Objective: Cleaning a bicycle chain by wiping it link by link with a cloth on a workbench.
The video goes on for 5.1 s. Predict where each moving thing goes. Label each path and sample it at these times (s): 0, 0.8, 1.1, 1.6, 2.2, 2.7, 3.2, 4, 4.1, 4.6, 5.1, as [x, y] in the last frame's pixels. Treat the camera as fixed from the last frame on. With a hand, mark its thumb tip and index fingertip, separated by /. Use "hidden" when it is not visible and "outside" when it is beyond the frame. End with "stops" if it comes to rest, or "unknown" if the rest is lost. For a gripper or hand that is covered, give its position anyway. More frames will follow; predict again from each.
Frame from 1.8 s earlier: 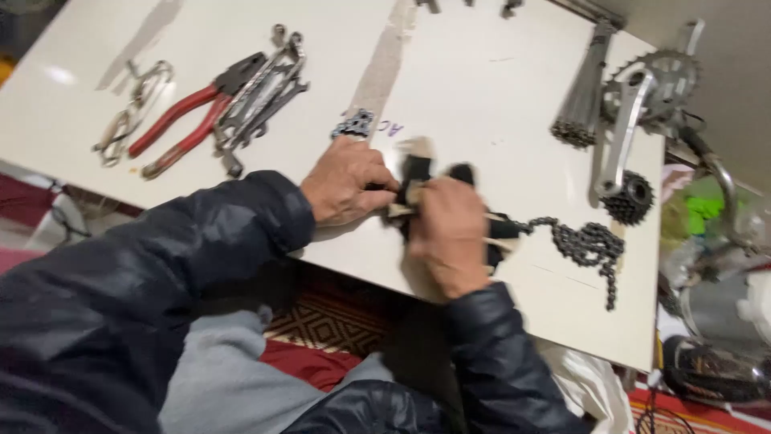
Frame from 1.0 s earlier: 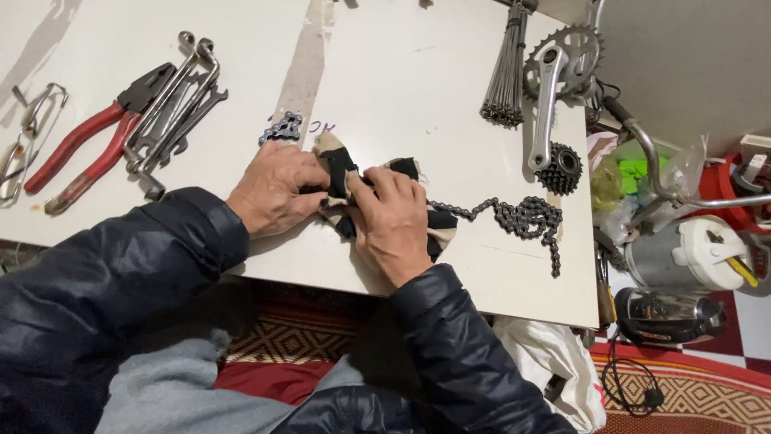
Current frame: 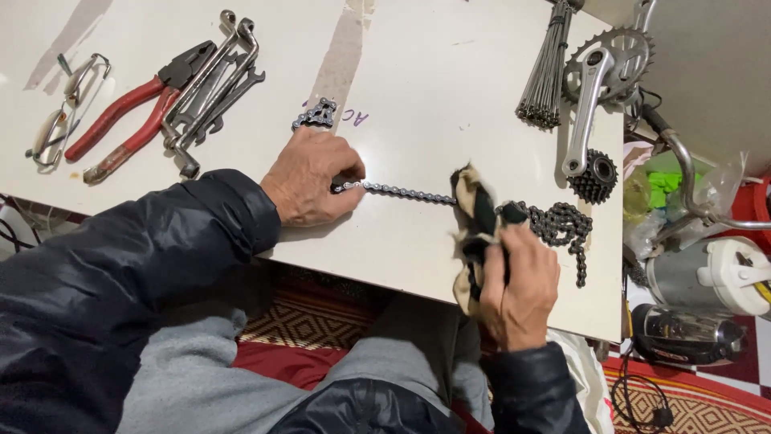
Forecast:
dark metal bicycle chain: [434, 199] [502, 206] [453, 199] [507, 207] [492, 207] [436, 199] [436, 201] [437, 196] [439, 198] [416, 191] [490, 215]
black and beige cloth: [478, 231] [406, 180] [508, 208] [434, 180] [409, 171] [477, 192] [476, 197] [485, 208] [483, 207] [449, 191] [413, 165]
left hand: [364, 188]/[358, 179] [381, 197]/[366, 192] [377, 196]/[364, 192] [378, 196]/[364, 191] [381, 196]/[366, 193] [386, 201]/[370, 195] [387, 193]/[386, 187] [373, 180]/[365, 173] [372, 180]/[367, 172] [375, 181]/[373, 175] [377, 179]/[375, 173]
right hand: [494, 247]/[500, 232] [421, 202]/[417, 192] [526, 224]/[531, 216] [428, 206]/[428, 197] [399, 201]/[397, 184] [484, 209]/[489, 195] [477, 207]/[481, 196] [488, 220]/[493, 202] [489, 212]/[491, 198] [453, 209]/[450, 196] [396, 186]/[395, 175]

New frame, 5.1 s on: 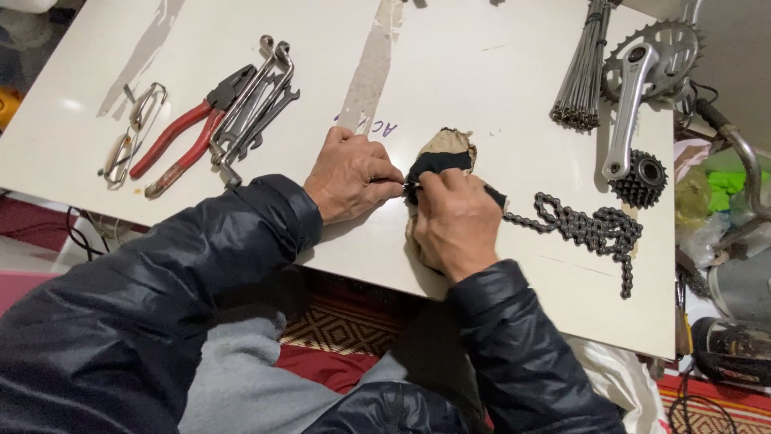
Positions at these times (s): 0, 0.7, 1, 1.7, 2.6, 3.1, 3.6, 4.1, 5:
dark metal bicycle chain: [520, 221] [525, 224] [454, 202] [539, 228] [452, 200] [449, 194] [513, 220] [447, 196] [423, 190]
black and beige cloth: [440, 171] [443, 169] [491, 200] [453, 201] [494, 209] [523, 219] [412, 179] [495, 206] [454, 197]
left hand: [405, 187]/[403, 180] [406, 188]/[405, 180] [408, 189]/[406, 184] [408, 190]/[407, 184] [407, 191]/[406, 183] [365, 162]/[356, 148] [384, 178]/[380, 171] [392, 187]/[389, 185] [394, 188]/[385, 177]
right hand: [424, 193]/[422, 182] [431, 189]/[426, 179] [495, 212]/[490, 203] [451, 193]/[458, 193] [495, 218]/[496, 207] [525, 224]/[529, 212] [405, 196]/[409, 172] [497, 206]/[502, 193] [455, 191]/[456, 177]

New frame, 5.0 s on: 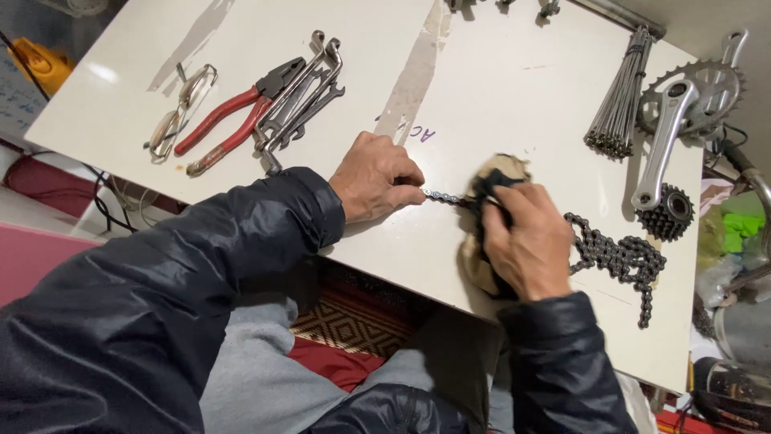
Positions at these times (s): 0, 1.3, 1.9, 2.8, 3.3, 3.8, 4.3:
dark metal bicycle chain: [458, 200] [565, 242] [479, 209] [574, 245] [481, 209] [570, 243] [566, 241]
black and beige cloth: [488, 211] [461, 200] [524, 223] [479, 201] [532, 224] [477, 198] [466, 199]
right hand: [490, 205]/[492, 191] [459, 210]/[463, 186] [531, 223]/[529, 210] [478, 214]/[476, 198] [537, 229]/[533, 217] [474, 215]/[471, 202] [466, 205]/[468, 188]

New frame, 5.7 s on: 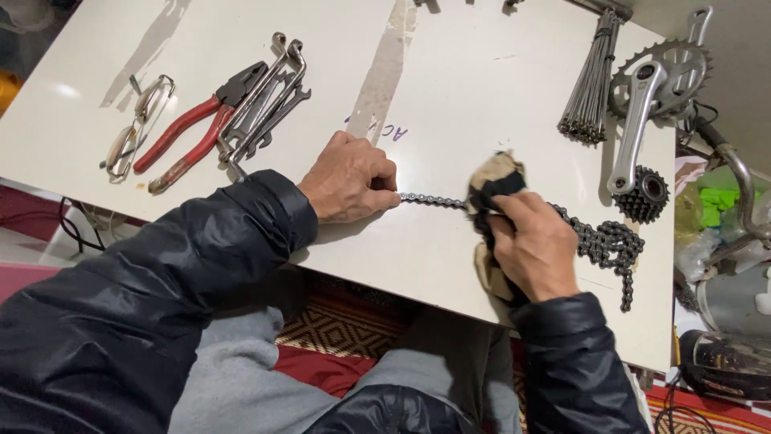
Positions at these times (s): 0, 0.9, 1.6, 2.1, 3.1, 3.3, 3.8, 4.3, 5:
dark metal bicycle chain: [448, 203] [463, 214] [473, 209] [556, 216] [443, 208] [443, 210] [453, 202] [483, 213] [473, 211]
black and beige cloth: [492, 211] [512, 221] [520, 222] [464, 214] [487, 218] [487, 221] [510, 238] [577, 277] [599, 273]
left hand: [398, 197]/[389, 200] [410, 204]/[401, 200] [416, 196]/[413, 194] [420, 202]/[411, 198] [401, 207]/[392, 196] [400, 207]/[392, 196] [397, 189]/[391, 176] [388, 172]/[382, 161] [373, 179]/[364, 163]
right hand: [495, 218]/[494, 204] [520, 233]/[514, 218] [528, 228]/[524, 210] [460, 220]/[462, 201] [482, 229]/[492, 217] [487, 226]/[490, 214] [522, 236]/[516, 210] [590, 267]/[607, 233] [614, 260]/[630, 227]

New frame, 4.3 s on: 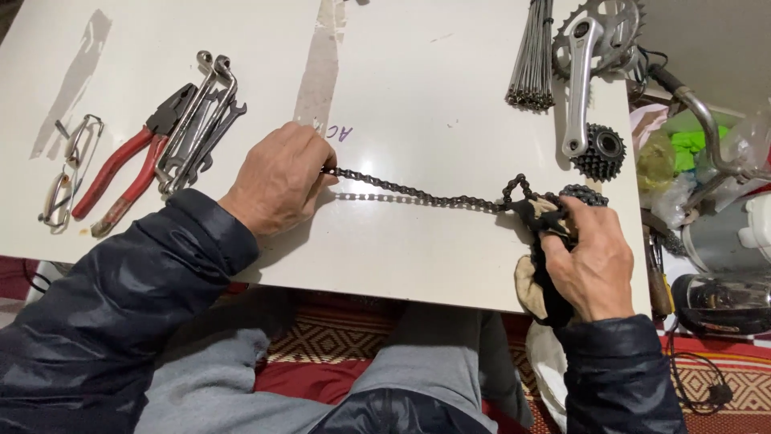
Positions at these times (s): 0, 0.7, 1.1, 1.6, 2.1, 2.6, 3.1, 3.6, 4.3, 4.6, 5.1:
dark metal bicycle chain: [436, 200] [427, 199] [438, 195] [402, 197] [394, 197] [493, 204] [367, 203] [445, 206] [447, 209] [354, 205] [456, 209]
black and beige cloth: [542, 247] [563, 239] [557, 233] [464, 226] [465, 224] [372, 192] [427, 207] [331, 198] [345, 194] [420, 202] [332, 192]
left hand: [333, 176]/[323, 166] [321, 184]/[307, 171] [342, 191]/[328, 182] [354, 186]/[344, 194] [320, 206]/[315, 194] [300, 205]/[296, 195] [300, 203]/[291, 194] [299, 202]/[297, 193] stops
right hand: [552, 235]/[564, 198] [574, 224]/[587, 188] [572, 218]/[593, 185] [471, 211]/[466, 199] [473, 211]/[472, 204] [380, 200]/[378, 179] [432, 197]/[425, 187] [329, 210]/[326, 204] [322, 215]/[313, 208] [439, 215]/[423, 203] [342, 212]/[320, 199]

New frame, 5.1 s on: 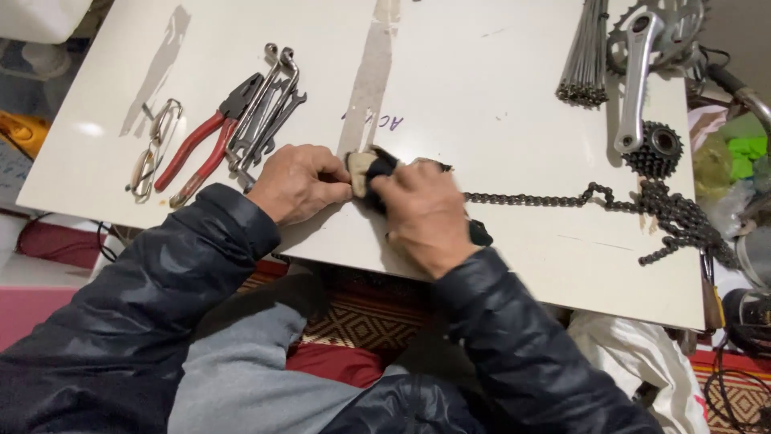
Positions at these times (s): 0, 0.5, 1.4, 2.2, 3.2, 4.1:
dark metal bicycle chain: [506, 199] [430, 195] [415, 192] [569, 190] [519, 176] [521, 177]
black and beige cloth: [379, 181] [493, 203] [455, 201] [514, 237] [514, 237] [513, 218]
left hand: [352, 189]/[350, 183] [359, 201]/[355, 183] [363, 174]/[360, 171] [427, 178]/[420, 175] [395, 168]/[399, 162] [393, 162]/[400, 157]
right hand: [394, 197]/[374, 184] [519, 201]/[503, 183] [474, 204]/[462, 187] [595, 202]/[599, 177] [577, 186]/[577, 182] [538, 223]/[535, 202]

